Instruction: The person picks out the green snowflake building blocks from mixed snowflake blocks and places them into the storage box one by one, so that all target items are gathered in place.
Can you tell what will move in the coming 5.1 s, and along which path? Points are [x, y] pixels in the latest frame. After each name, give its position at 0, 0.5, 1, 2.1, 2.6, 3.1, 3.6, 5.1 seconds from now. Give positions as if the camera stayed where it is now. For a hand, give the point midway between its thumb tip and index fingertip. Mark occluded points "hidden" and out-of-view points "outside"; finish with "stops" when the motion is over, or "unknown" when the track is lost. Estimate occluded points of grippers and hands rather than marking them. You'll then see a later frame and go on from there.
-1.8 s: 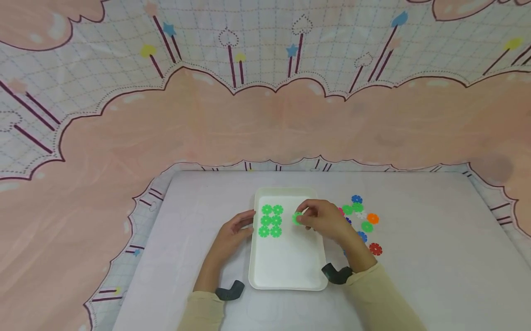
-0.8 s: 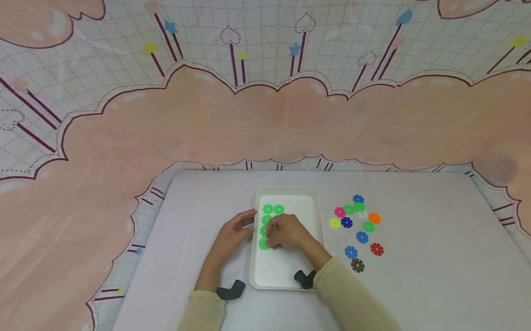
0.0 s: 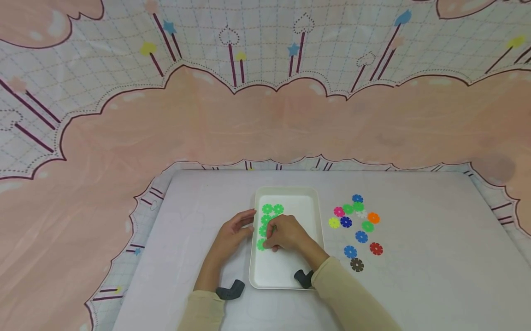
right hand: [261, 243] [262, 241] [262, 241] [267, 233] [277, 231] [285, 228] [296, 224] [350, 215]

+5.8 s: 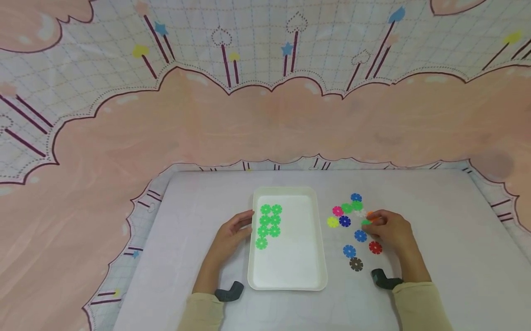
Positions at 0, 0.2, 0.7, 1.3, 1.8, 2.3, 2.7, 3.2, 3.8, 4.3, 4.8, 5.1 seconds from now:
green snowflake block: [367, 223] [366, 223] [360, 222] [317, 220] [279, 237] [276, 243] stops
right hand: [360, 223] [360, 225] [355, 220] [313, 216] [276, 234] stops

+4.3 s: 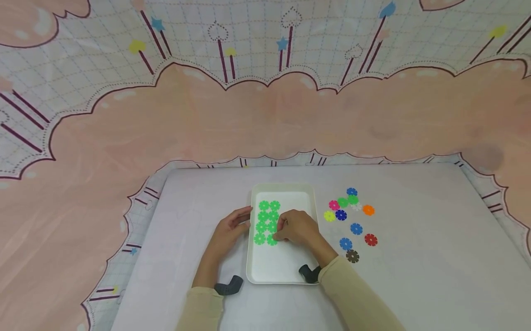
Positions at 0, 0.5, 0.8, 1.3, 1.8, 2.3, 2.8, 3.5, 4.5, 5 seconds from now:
right hand: [272, 235] [272, 234] [272, 231] [289, 215] [334, 197] [345, 199] [347, 201] [352, 200] [352, 196] [347, 193]

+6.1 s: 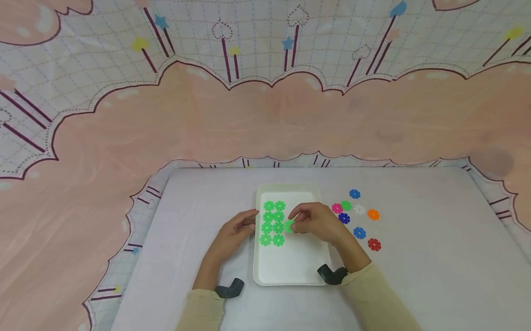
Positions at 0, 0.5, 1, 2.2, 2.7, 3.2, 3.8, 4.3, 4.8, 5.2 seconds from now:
green snowflake block: [290, 225] [277, 235] [270, 243] [264, 252] stops
right hand: [285, 224] [273, 231] [266, 238] [261, 245] [261, 246] [262, 244] [268, 235] [306, 213] [338, 201] [342, 201]

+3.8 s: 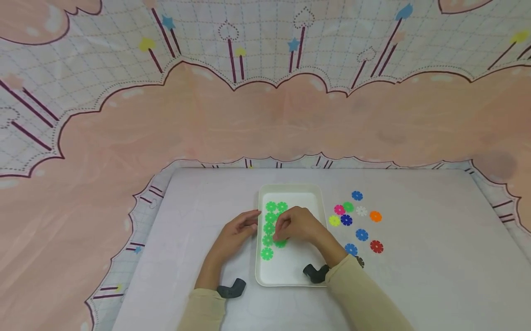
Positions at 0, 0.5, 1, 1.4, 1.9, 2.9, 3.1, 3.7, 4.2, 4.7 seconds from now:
green snowflake block: [348, 207] [348, 207] [348, 207] [348, 207] [349, 206] [351, 207] [351, 207] [351, 206] [347, 206] [333, 206]
right hand: [270, 236] [309, 214] [341, 202] [345, 202] [344, 206] [346, 209] [346, 209] [346, 209] [341, 208] [329, 208]

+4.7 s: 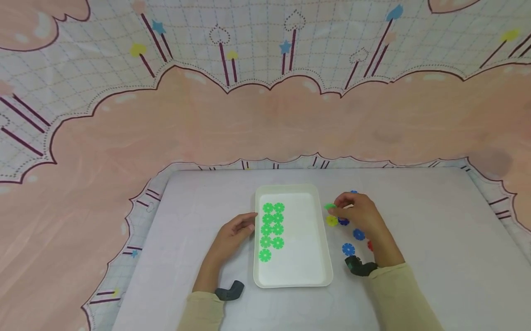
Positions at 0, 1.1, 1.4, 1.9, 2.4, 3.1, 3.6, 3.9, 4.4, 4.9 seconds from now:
green snowflake block: [329, 207] [282, 239] [277, 250] stops
right hand: [326, 208] [276, 240] [273, 245] stops

